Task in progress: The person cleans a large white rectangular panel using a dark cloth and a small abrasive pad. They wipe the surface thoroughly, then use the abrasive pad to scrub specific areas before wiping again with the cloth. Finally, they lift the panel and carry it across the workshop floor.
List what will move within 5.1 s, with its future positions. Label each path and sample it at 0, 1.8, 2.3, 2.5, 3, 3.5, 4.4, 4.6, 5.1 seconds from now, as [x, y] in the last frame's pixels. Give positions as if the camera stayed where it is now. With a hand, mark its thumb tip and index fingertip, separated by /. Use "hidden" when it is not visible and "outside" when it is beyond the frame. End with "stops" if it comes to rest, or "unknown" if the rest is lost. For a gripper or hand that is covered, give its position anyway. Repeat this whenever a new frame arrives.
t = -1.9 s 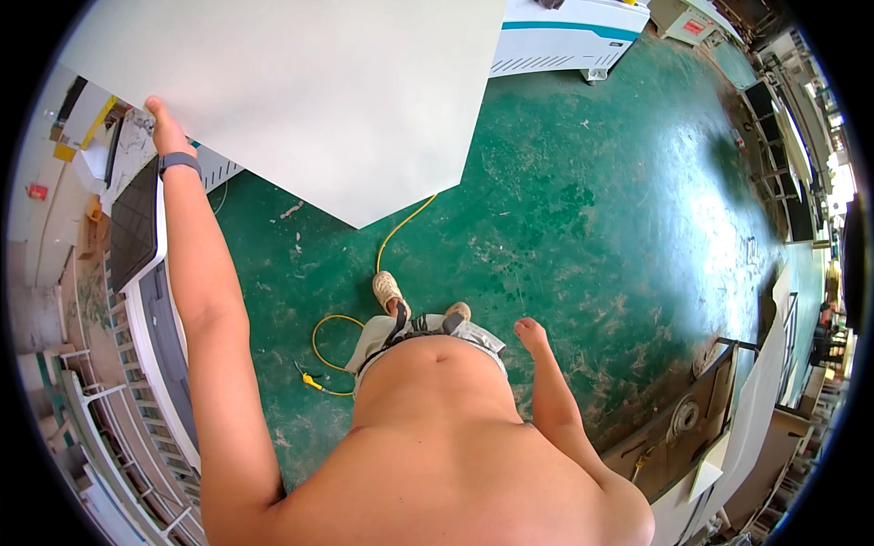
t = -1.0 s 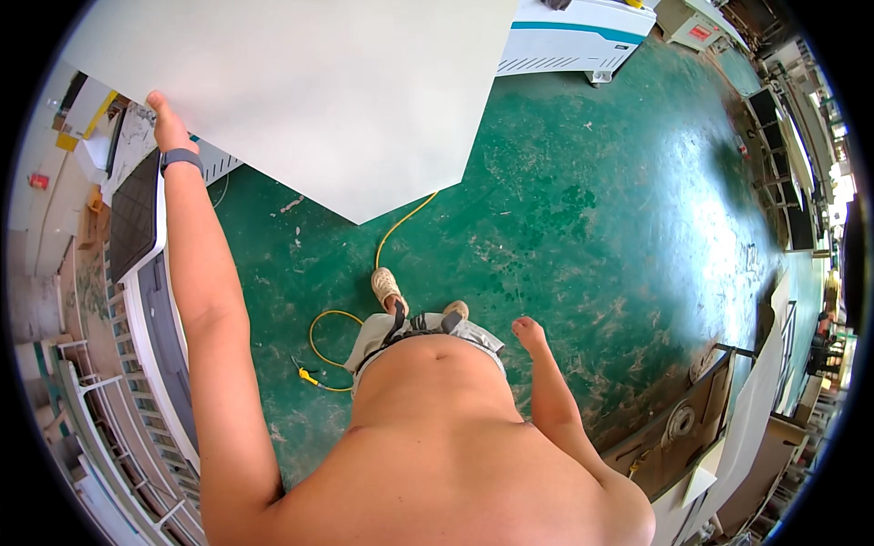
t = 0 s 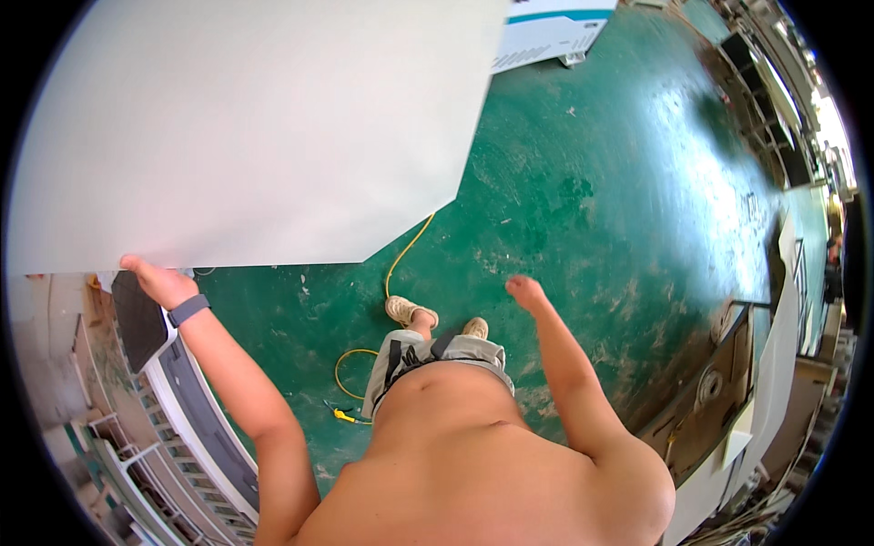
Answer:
large white panel: [246, 116] [148, 319] [184, 338] [185, 348] [177, 360] [182, 345] [190, 305] [188, 303] [197, 290]
left hand: [120, 263]/[136, 237] [220, 424]/[219, 400] [215, 431]/[218, 413] [207, 437]/[208, 420] [195, 443]/[199, 428] [191, 437]/[196, 423] [190, 415]/[196, 396] [188, 417]/[196, 398] [185, 407]/[196, 394]
right hand: [505, 281]/[509, 279] [172, 79]/[187, 63] [148, 209]/[166, 207] [153, 235]/[168, 229] [147, 260]/[161, 256] [145, 259]/[159, 254] [134, 238]/[145, 231] [133, 240]/[143, 233] [146, 270]/[149, 262]

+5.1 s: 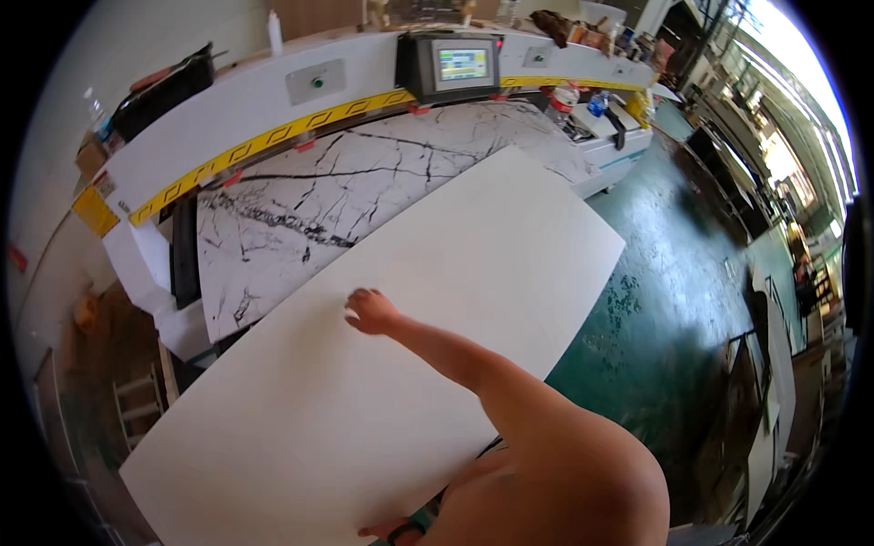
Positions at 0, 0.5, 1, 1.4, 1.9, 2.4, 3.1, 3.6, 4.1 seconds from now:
large white panel: [389, 362] [420, 323] [505, 224] stops
clear plastic bottle with blue label: [597, 106] [597, 106] [597, 106] [597, 106] [597, 106] [594, 105] [544, 141] [524, 137] [581, 154]
left hand: [351, 518]/[362, 499] [337, 498]/[346, 489] [397, 398]/[377, 387] unknown
right hand: [348, 318]/[348, 309] [521, 359]/[526, 341] [605, 376]/[610, 365] [628, 271]/[631, 258] [608, 163]/[615, 151] [587, 113]/[597, 103] [559, 142]/[542, 129] [540, 131]/[522, 129] [591, 154]/[581, 129]

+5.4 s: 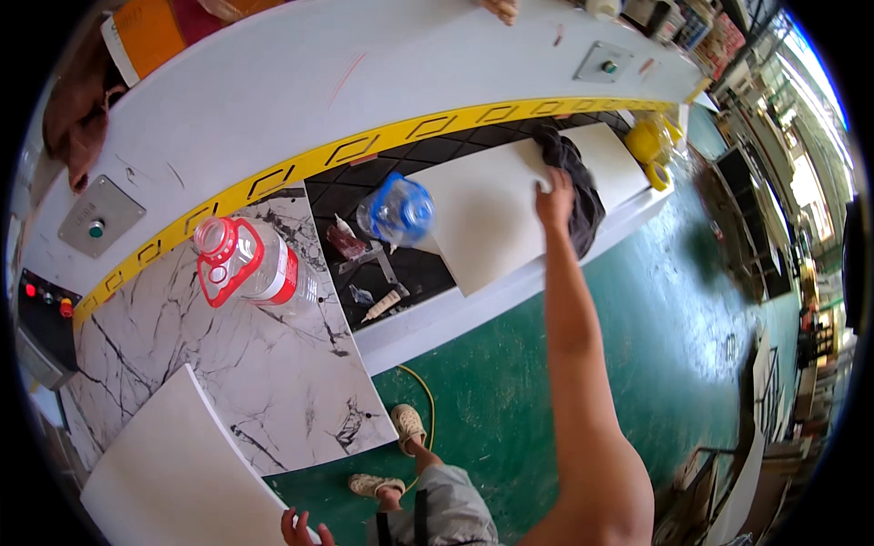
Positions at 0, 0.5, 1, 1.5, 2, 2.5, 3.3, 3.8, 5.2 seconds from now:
dark grey cloth: [579, 188] [614, 295] [513, 539] outside [133, 467] [130, 428] [131, 422] [130, 428] [146, 438]
left hand: [320, 524]/[303, 513] [331, 497]/[319, 484] outside/[484, 504] outside [138, 433]/[131, 415] [142, 407]/[154, 400] [147, 408]/[153, 400] [147, 412]/[155, 409] [158, 419]/[163, 411]
right hand: [536, 183]/[548, 166] [656, 307]/[655, 288] outside/[520, 527] outside [242, 523]/[231, 514] [212, 447]/[198, 432] [163, 380]/[155, 376] [165, 386]/[157, 387] [187, 394]/[174, 396]

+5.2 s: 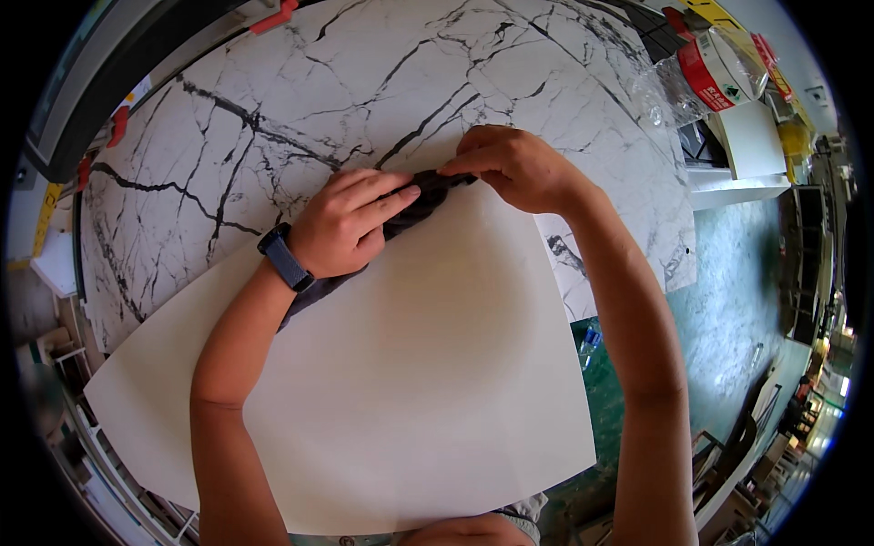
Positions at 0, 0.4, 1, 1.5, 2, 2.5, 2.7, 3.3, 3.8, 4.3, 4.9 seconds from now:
dark grey cloth: [358, 246] [356, 272] [340, 323] [331, 379] [329, 425] [336, 439] [332, 441] [340, 440] [324, 434] [324, 460] [319, 456]
left hand: [369, 213]/[412, 192] [384, 230]/[426, 210] [401, 313]/[438, 299] [360, 366]/[388, 358] [354, 420]/[364, 399] [368, 433]/[379, 416] [368, 435]/[378, 419] [359, 441]/[368, 426] [330, 435]/[336, 428] [344, 454]/[352, 456] [344, 457]/[346, 455]
right hand: [480, 170]/[447, 169] [495, 193]/[461, 190] [507, 304]/[478, 284] [546, 304]/[531, 285] [500, 347]/[523, 298] [403, 256]/[441, 186] [373, 296]/[374, 224] [654, 242]/[660, 228] [683, 149]/[686, 140] [669, 90]/[672, 93] [727, 168]/[724, 163]

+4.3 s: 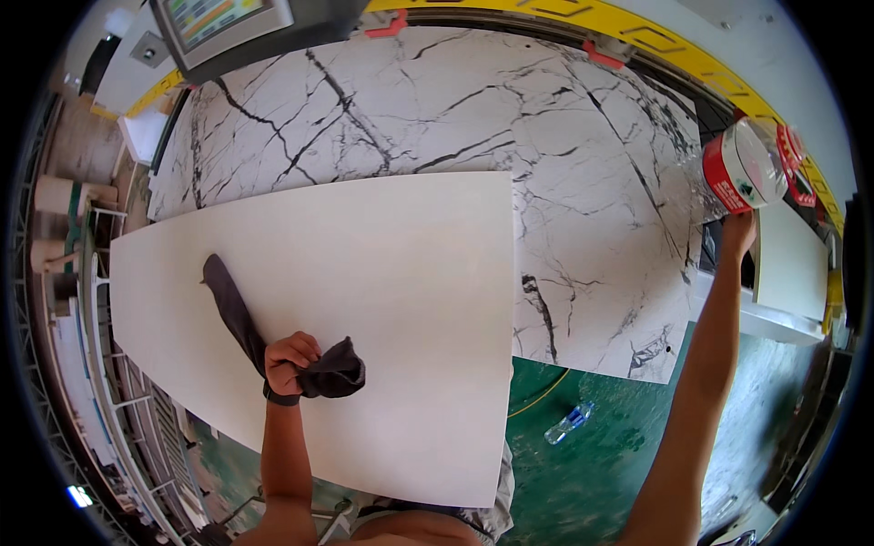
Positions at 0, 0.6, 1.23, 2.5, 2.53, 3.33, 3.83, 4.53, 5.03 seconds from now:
dark grey cloth: [284, 359] [282, 352] [263, 302] stops
small maroon abrasive pad: hidden [765, 281] [505, 269] [508, 250] [509, 240] [479, 204] [470, 228] [466, 231] [480, 188]
left hand: [301, 366]/[305, 367] [299, 365]/[301, 361] [250, 301]/[253, 288] stops
right hand: [733, 199]/[736, 203] [757, 292]/[759, 287] [525, 302]/[516, 274] [512, 266]/[505, 240] [512, 260]/[504, 233] [486, 231]/[477, 206] [480, 244]/[470, 220] [477, 249]/[468, 221] [489, 214]/[480, 191]

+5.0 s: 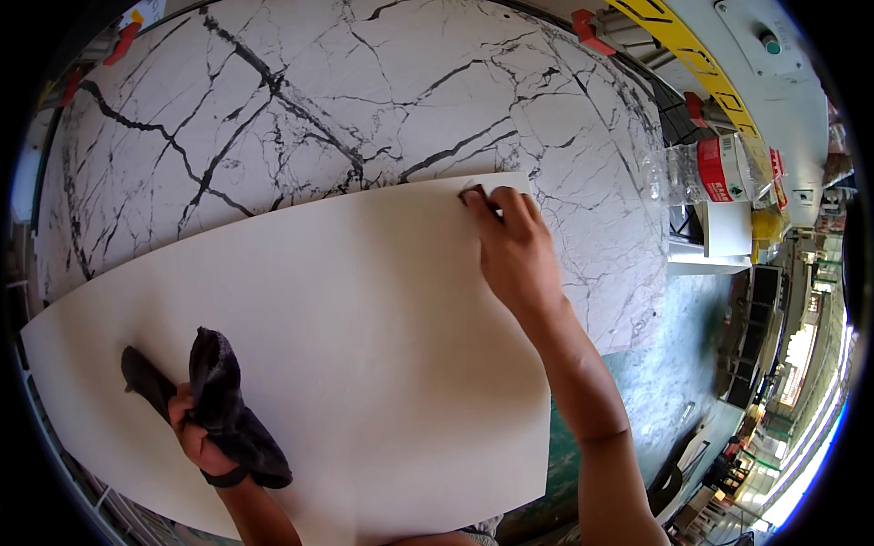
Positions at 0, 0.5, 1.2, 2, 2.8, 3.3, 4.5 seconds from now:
small maroon abrasive pad: [474, 198] [445, 239] [441, 236] [408, 206] [472, 242] [468, 239] [414, 333]
right hand: [489, 229]/[475, 202] [464, 263]/[451, 234] [460, 266]/[448, 239] [428, 239]/[420, 222] [484, 267]/[476, 238] [484, 264]/[473, 242] [436, 359]/[421, 324]

